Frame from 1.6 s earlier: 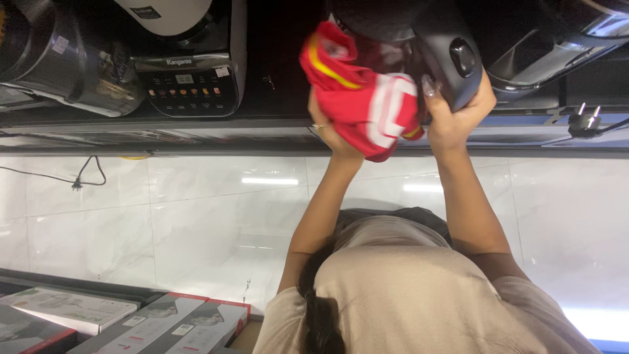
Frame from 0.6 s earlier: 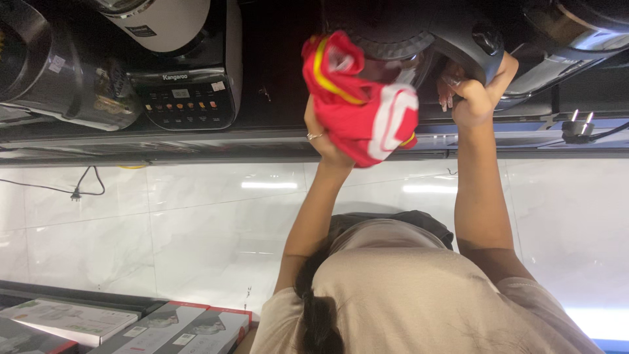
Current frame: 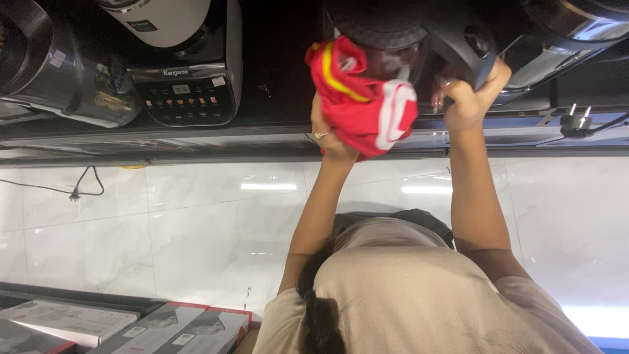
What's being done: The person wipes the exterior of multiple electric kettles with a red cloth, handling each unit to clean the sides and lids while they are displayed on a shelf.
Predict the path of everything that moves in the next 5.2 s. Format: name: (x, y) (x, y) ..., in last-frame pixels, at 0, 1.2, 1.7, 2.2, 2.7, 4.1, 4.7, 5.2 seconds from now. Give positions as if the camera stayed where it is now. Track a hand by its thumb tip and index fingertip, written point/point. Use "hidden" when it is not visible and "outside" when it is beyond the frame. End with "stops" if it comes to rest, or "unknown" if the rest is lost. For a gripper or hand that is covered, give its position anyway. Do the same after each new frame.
red cloth with white print and yellow trim: (361, 98) (334, 84) (293, 117) (305, 131) (346, 126) (343, 148) (357, 154) (354, 154)
steel electric kettle with black lid and handle: (388, 37) (390, 43) (347, 80) (347, 80) (347, 80) hidden hidden hidden
left hand: (368, 106)/(316, 79) (346, 94)/(293, 65) (303, 121)/(252, 99) (319, 177)/(258, 113) (327, 123)/(312, 92) (338, 111)/(344, 100) (330, 109)/(323, 96) (327, 101)/(318, 93)
right hand: (451, 83)/(449, 83) (436, 74)/(441, 77) (400, 152)/(433, 142) (312, 154)/(319, 127) (356, 154)/(374, 110) (354, 180)/(350, 146) (422, 123)/(413, 121) (422, 112)/(429, 128)

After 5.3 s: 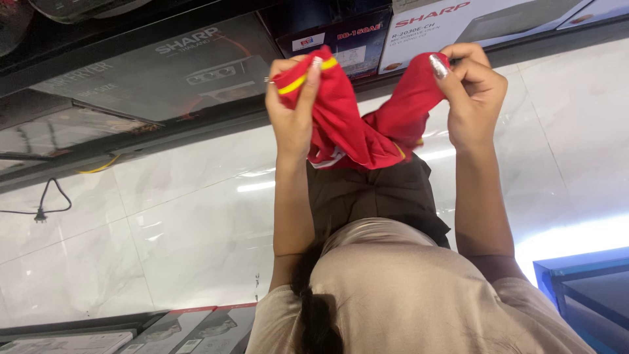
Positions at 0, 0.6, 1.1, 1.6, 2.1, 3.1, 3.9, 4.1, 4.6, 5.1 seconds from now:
red cloth with white print and yellow trim: (362, 126) (361, 116) (399, 109) (383, 99) (374, 111) (378, 94) (409, 89) (412, 79) (393, 78) (384, 51)
left hand: (313, 64)/(308, 70) (362, 95)/(360, 74) (374, 132)/(369, 88) (325, 104)/(320, 89) (308, 87)/(321, 92) (353, 78)/(371, 62) (311, 53)/(363, 64) (328, 79)/(359, 74) (320, 70)/(326, 60) (362, 73)/(351, 32)
right hand: (438, 71)/(444, 93) (384, 129)/(386, 103) (426, 63)/(427, 75) (462, 46)/(463, 45) (449, 70)/(455, 69) (389, 107)/(391, 93) (485, 44)/(450, 28) (486, 42)/(455, 24) (433, 87)/(444, 82) (375, 105)/(374, 75)

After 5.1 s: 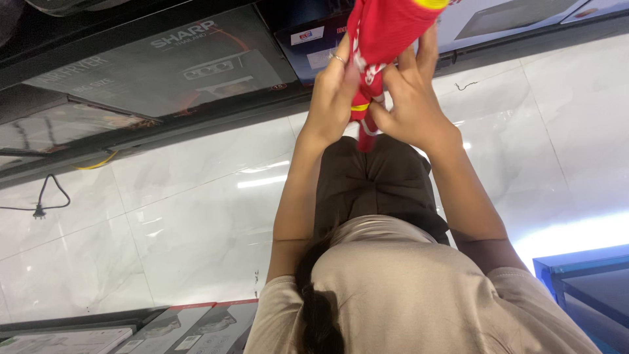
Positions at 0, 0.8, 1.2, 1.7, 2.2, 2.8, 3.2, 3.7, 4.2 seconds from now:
red cloth with white print and yellow trim: (383, 44) (399, 79) (410, 56) (393, 79) (407, 83) (404, 87) (401, 72) (393, 80) (410, 72)
left hand: (360, 67)/(349, 25) (367, 63)/(355, 35) (397, 103)/(384, 39) (374, 80)/(343, 23) (403, 124)/(374, 38) (385, 108)/(365, 35) (358, 82)/(352, 60) (363, 62)/(347, 48) (389, 107)/(377, 45)
right hand: (374, 101)/(372, 69) (422, 43)/(416, 48) (430, 37)/(447, 14) (409, 95)/(434, 58) (416, 74)/(442, 32) (434, 55)/(438, 16) (412, 87)/(422, 46) (392, 96)/(403, 53) (435, 50)/(423, 37)

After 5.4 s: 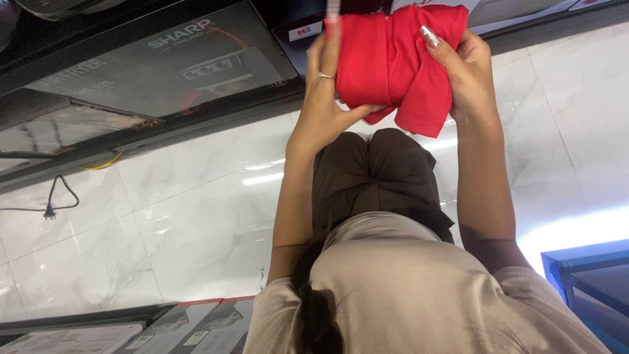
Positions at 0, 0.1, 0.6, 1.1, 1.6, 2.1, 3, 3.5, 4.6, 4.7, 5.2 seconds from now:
red cloth with white print and yellow trim: (395, 64) (395, 68) (398, 50) (430, 43) (465, 25) (379, 28) (392, 36) (396, 29) (429, 32) (435, 16) outside
left hand: (381, 109)/(335, 21) (379, 109)/(361, 32) (377, 90)/(357, 46) (393, 92)/(374, 46) (386, 65)/(332, 8) (373, 15)/outside (383, 29)/outside (373, 29)/outside (355, 57)/(347, 39) (349, 56)/(345, 41) (279, 48)/(307, 58)
right hand: (431, 37)/(424, 26) (428, 41)/(424, 16) (418, 51)/(428, 17) (460, 63)/(430, 27) (501, 52)/(506, 18) (376, 24)/outside (389, 38)/(394, 12) (397, 20)/outside (427, 65)/(421, 33) (409, 56)/(417, 22) (378, 15)/outside

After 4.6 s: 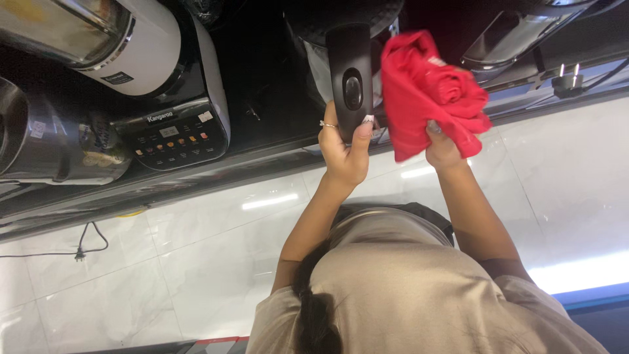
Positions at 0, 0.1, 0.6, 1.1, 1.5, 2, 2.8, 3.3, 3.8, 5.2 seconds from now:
red cloth with white print and yellow trim: (430, 93) (434, 80) (415, 73) (412, 78) (408, 94) (420, 85) (376, 94) (384, 105) (367, 133) (392, 118)
left hand: (370, 122)/(360, 104) (364, 121)/(359, 106) (305, 117)/(325, 120) (307, 121)/(329, 130) (313, 121)/(332, 129) (304, 124)/(342, 126) (314, 117)/(351, 103) (315, 119)/(346, 101) (375, 121)/(363, 96) (331, 106)/(351, 105)
right hand: (430, 121)/(422, 93) (413, 113)/(418, 85) (388, 86)/(435, 54) (387, 95)/(422, 62) (390, 99)/(423, 65) (392, 96)/(430, 65) (371, 115)/(396, 74) (389, 109)/(408, 74) (360, 164)/(362, 108) (390, 101)/(404, 92)

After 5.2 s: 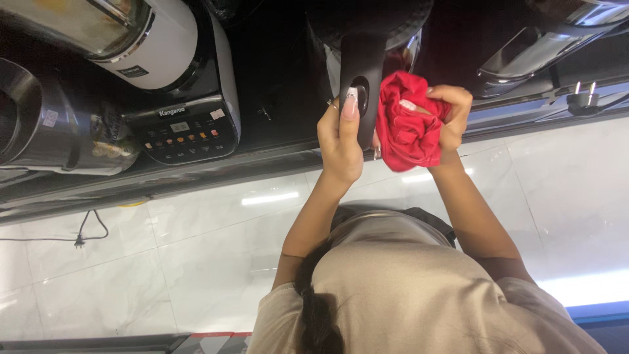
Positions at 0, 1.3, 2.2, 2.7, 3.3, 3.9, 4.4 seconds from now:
red cloth with white print and yellow trim: (409, 120) (411, 110) (405, 109) (458, 77) (465, 88) (406, 63) (419, 83)
steel electric kettle with black lid and handle: (368, 44) (370, 42) (375, 39) (373, 60) (384, 74) (349, 52) (346, 34)
left hand: (350, 105)/(369, 104) (334, 98)/(348, 112) (336, 101)/(349, 107) (326, 101)/(339, 99) (358, 95)/(371, 98) (339, 92)/(348, 78) (328, 79)/(301, 75)
right hand: (408, 103)/(423, 93) (406, 97)/(416, 81) (394, 100)/(414, 78) (453, 90)/(459, 69) (462, 105)/(467, 79) (400, 90)/(425, 39) (410, 98)/(426, 56)

